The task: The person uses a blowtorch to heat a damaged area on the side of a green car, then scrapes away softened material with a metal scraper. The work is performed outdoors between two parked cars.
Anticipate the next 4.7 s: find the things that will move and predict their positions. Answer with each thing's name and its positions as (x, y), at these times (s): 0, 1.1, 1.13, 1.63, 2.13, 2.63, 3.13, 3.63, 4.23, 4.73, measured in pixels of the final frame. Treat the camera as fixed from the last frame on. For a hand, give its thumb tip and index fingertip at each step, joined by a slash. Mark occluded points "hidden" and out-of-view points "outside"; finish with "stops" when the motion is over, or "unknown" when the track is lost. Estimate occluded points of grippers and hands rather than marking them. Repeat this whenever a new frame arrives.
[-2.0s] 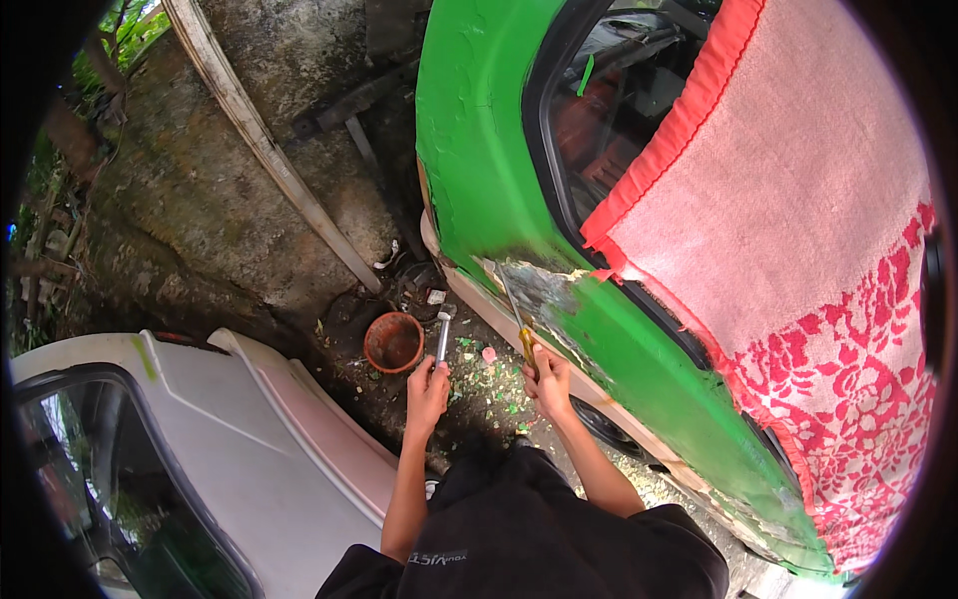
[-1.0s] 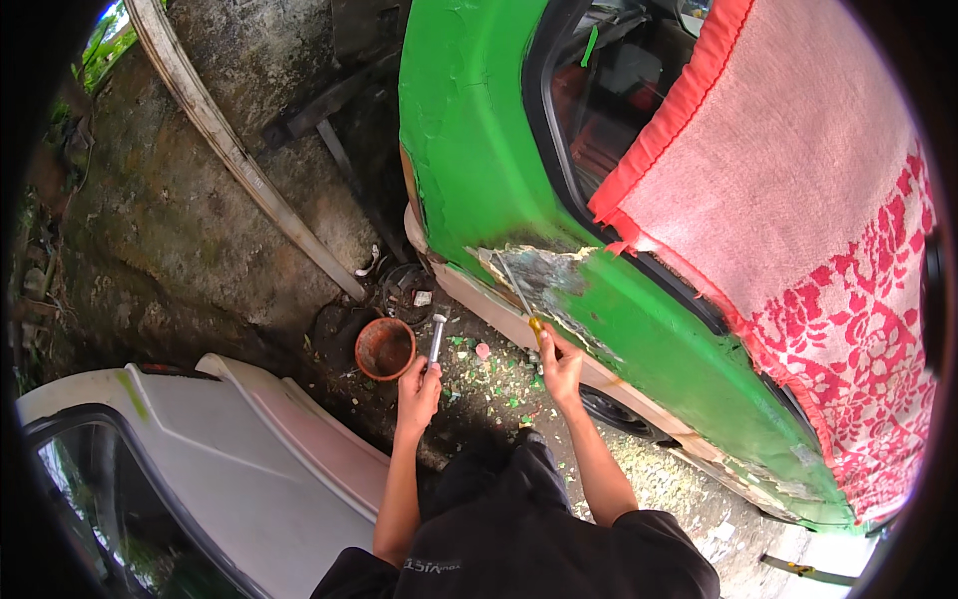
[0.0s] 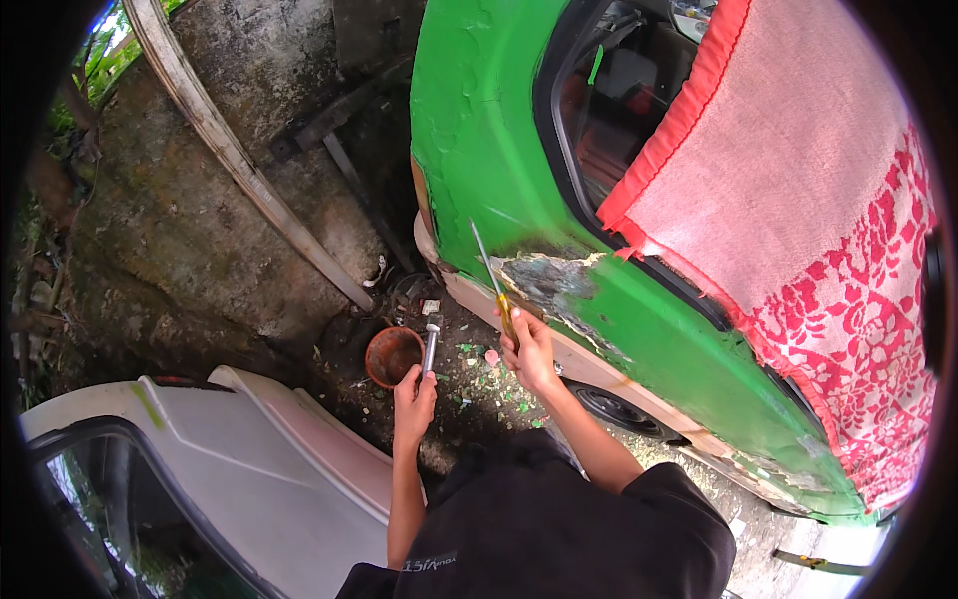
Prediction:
yellow-handled screwdriver scraper: (498, 291) (623, 335) (623, 332) (633, 333) (628, 328) (632, 336) (603, 324) (600, 325) (563, 310) (558, 315)
silver L-shaped socket wrench: (430, 353) (516, 366) (517, 366) (515, 360) (513, 361) (520, 363) (507, 365) (497, 366) (485, 366) (471, 360)
left hand: (432, 373)/(430, 388) (522, 388)/(523, 402) (523, 386)/(524, 401) (521, 382)/(523, 397) (518, 383)/(518, 398) (527, 383)/(527, 398) (511, 388)/(514, 401) unknown
right hand: (518, 310)/(496, 314) (638, 368)/(635, 340) (640, 361)/(635, 334) (645, 362)/(643, 333) (642, 361)/(638, 335) (644, 360)/(642, 335) (618, 352)/(613, 330) (615, 352)/(613, 330) (578, 332)/(572, 311) (570, 342)/(569, 315)

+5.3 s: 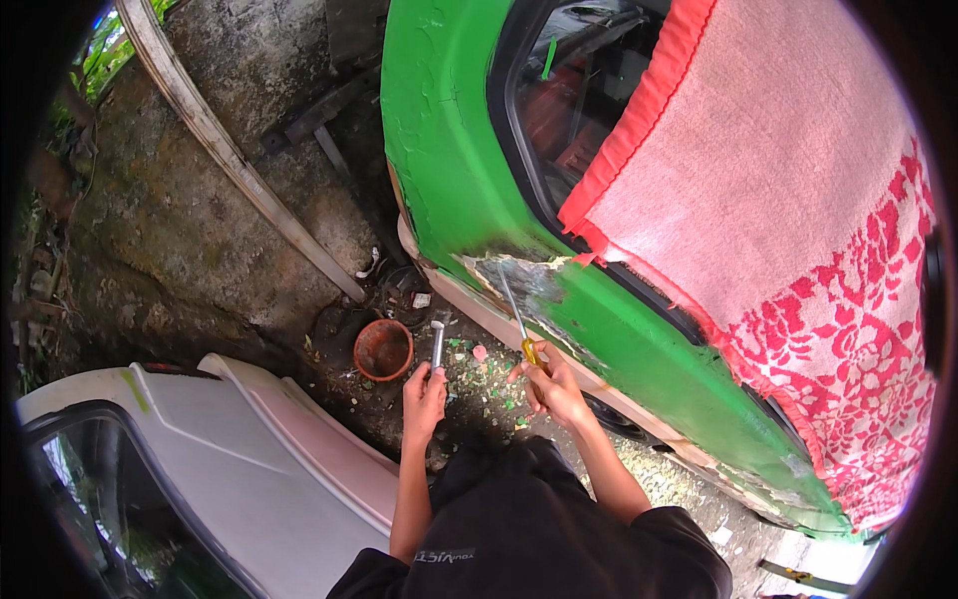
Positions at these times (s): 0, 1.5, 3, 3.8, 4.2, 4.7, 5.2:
silver L-shaped socket wrench: (437, 349) (440, 358) (461, 390) (446, 376) (436, 378) (430, 381) (430, 386)
left hand: (440, 370)/(442, 383) (444, 379)/(443, 395) (473, 407)/(479, 421) (456, 395)/(458, 411) (446, 395)/(449, 409) (439, 400)/(444, 413) (439, 405)/(443, 419)
right hand: (531, 361)/(526, 354) (543, 356)/(540, 351) (551, 350)/(539, 368) (529, 339)/(520, 359) (543, 352)/(531, 372) (537, 349)/(525, 367) (536, 341)/(525, 361)

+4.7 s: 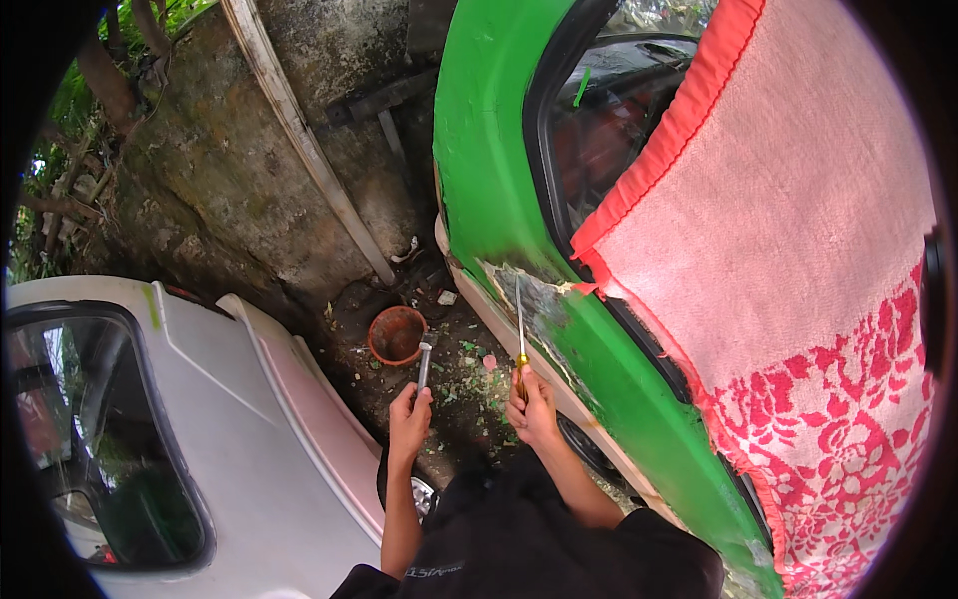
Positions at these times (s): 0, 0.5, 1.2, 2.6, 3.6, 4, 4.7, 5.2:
yellow-handled screwdriver scraper: (522, 352) (526, 345) (527, 336) (534, 334) (540, 333) (533, 325) (515, 337) (520, 336)
silver L-shaped socket wrench: (424, 371) (423, 376) (429, 376) (440, 384) (443, 383) (442, 382) (425, 377) (406, 368)
left hand: (427, 391)/(428, 405) (426, 395)/(426, 410) (435, 391)/(436, 406) (446, 402)/(449, 415) (448, 402)/(450, 416) (446, 401)/(448, 415) (430, 394)/(430, 409) (409, 386)/(409, 400)
right hand: (532, 367)/(516, 382) (532, 360)/(517, 376) (538, 344)/(526, 364) (547, 346)/(537, 330) (544, 349)/(538, 330) (537, 345)/(534, 324) (524, 347)/(509, 361) (529, 346)/(513, 363)

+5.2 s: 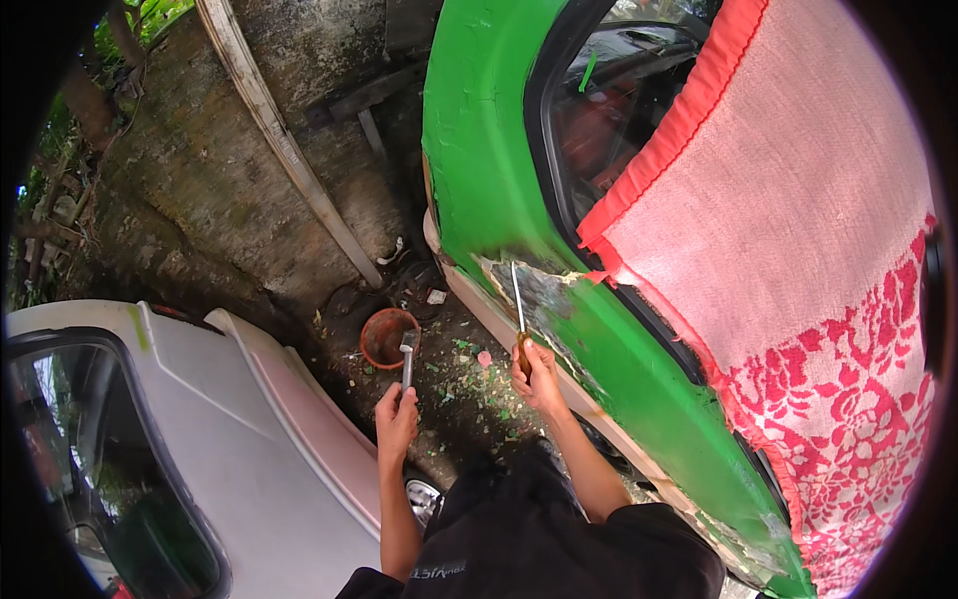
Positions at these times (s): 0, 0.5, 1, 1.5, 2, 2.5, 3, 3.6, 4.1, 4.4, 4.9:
yellow-handled screwdriver scraper: (522, 331) (550, 326) (543, 322) (545, 337) (502, 266) (513, 315) (530, 331) (539, 325) (530, 328) (532, 326) (549, 332)
silver L-shaped socket wrench: (407, 371) (432, 391) (439, 390) (439, 379) (435, 371) (421, 366) (436, 368) (441, 366) (448, 377) (443, 380) (439, 388)
left hand: (413, 390)/(413, 404) (437, 409)/(434, 425) (443, 407)/(442, 423) (443, 398)/(442, 414) (438, 391)/(436, 407) (425, 385)/(425, 400) (440, 387)/(437, 402) (447, 386)/(448, 401) (455, 396)/(455, 412) (448, 400)/(448, 415) (444, 408)/(446, 422)
right hand: (532, 340)/(517, 358) (548, 336)/(559, 344) (548, 338)/(547, 359) (550, 351)/(547, 373) (508, 278)/(510, 300) (515, 329)/(512, 348) (542, 344)/(532, 365) (547, 338)/(550, 339) (545, 342)/(529, 342) (540, 340)/(533, 320) (565, 354)/(556, 328)

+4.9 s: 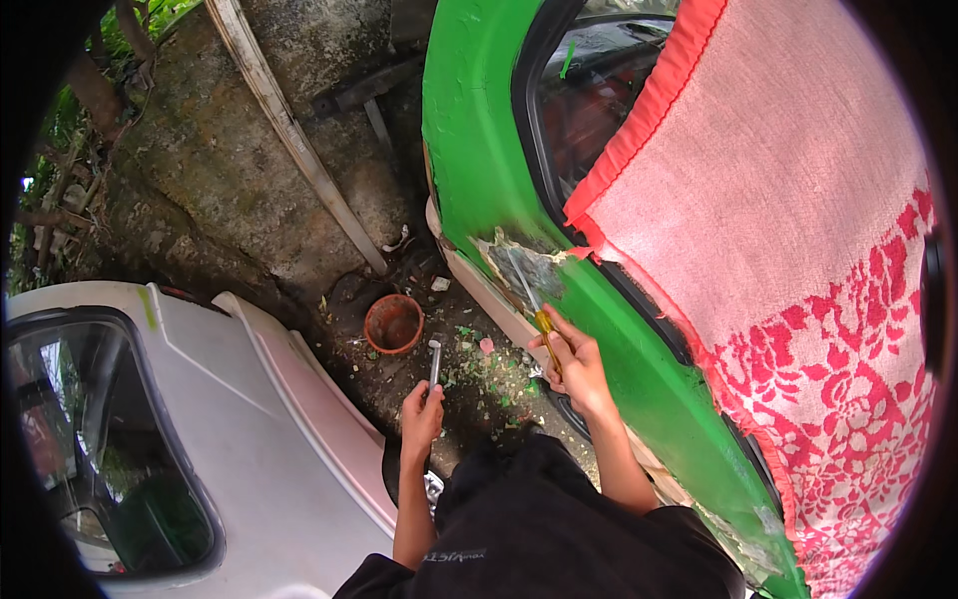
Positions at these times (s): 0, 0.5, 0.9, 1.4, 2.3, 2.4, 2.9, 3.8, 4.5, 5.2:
yellow-handled screwdriver scraper: (539, 311) (543, 313) (520, 295) (540, 319) (527, 330) (528, 329) (528, 336) (513, 322) (530, 347) (530, 351)
right hand: (554, 333)/(546, 308) (546, 335)/(549, 305) (524, 318)/(526, 293) (544, 341)/(545, 315) (531, 351)/(535, 329) (531, 348)/(535, 325) (533, 360)/(537, 336) (517, 344)/(520, 322) (532, 364)/(537, 342) (529, 364)/(533, 346)

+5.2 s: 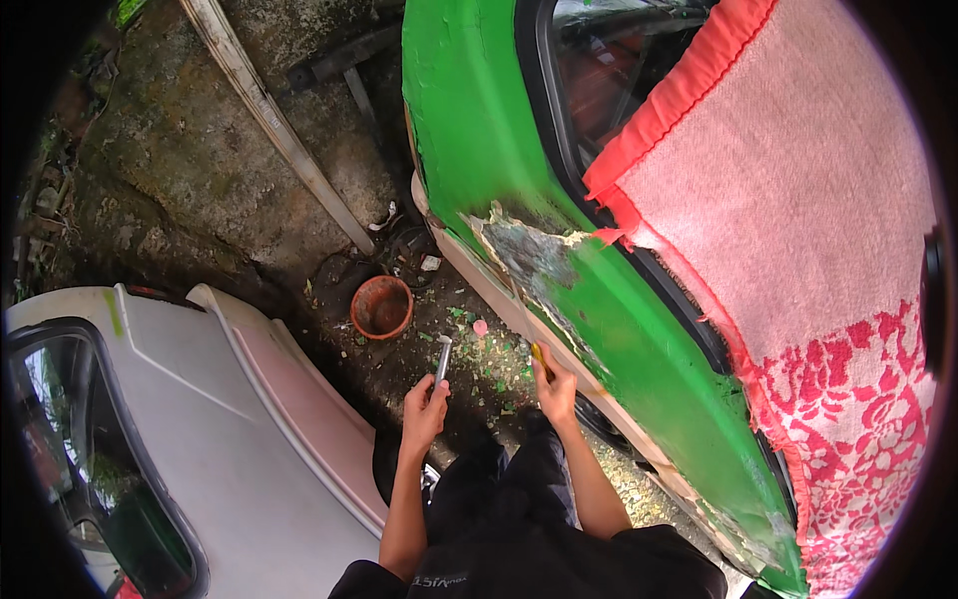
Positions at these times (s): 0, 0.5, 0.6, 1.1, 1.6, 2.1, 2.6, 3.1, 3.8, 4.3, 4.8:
yellow-handled screwdriver scraper: (533, 341) (530, 338) (535, 344) (529, 337) (527, 328) (533, 352) (523, 331) (513, 321) (516, 343) (517, 341) (514, 323)
right hand: (532, 356)/(536, 335) (532, 362)/(537, 344) (535, 365)/(540, 346) (530, 357)/(536, 339) (530, 345)/(530, 333) (540, 363)/(527, 372) (528, 341)/(520, 358) (518, 332)/(511, 348) (510, 345)/(510, 368) (505, 350)/(511, 373) (503, 340)/(508, 355)

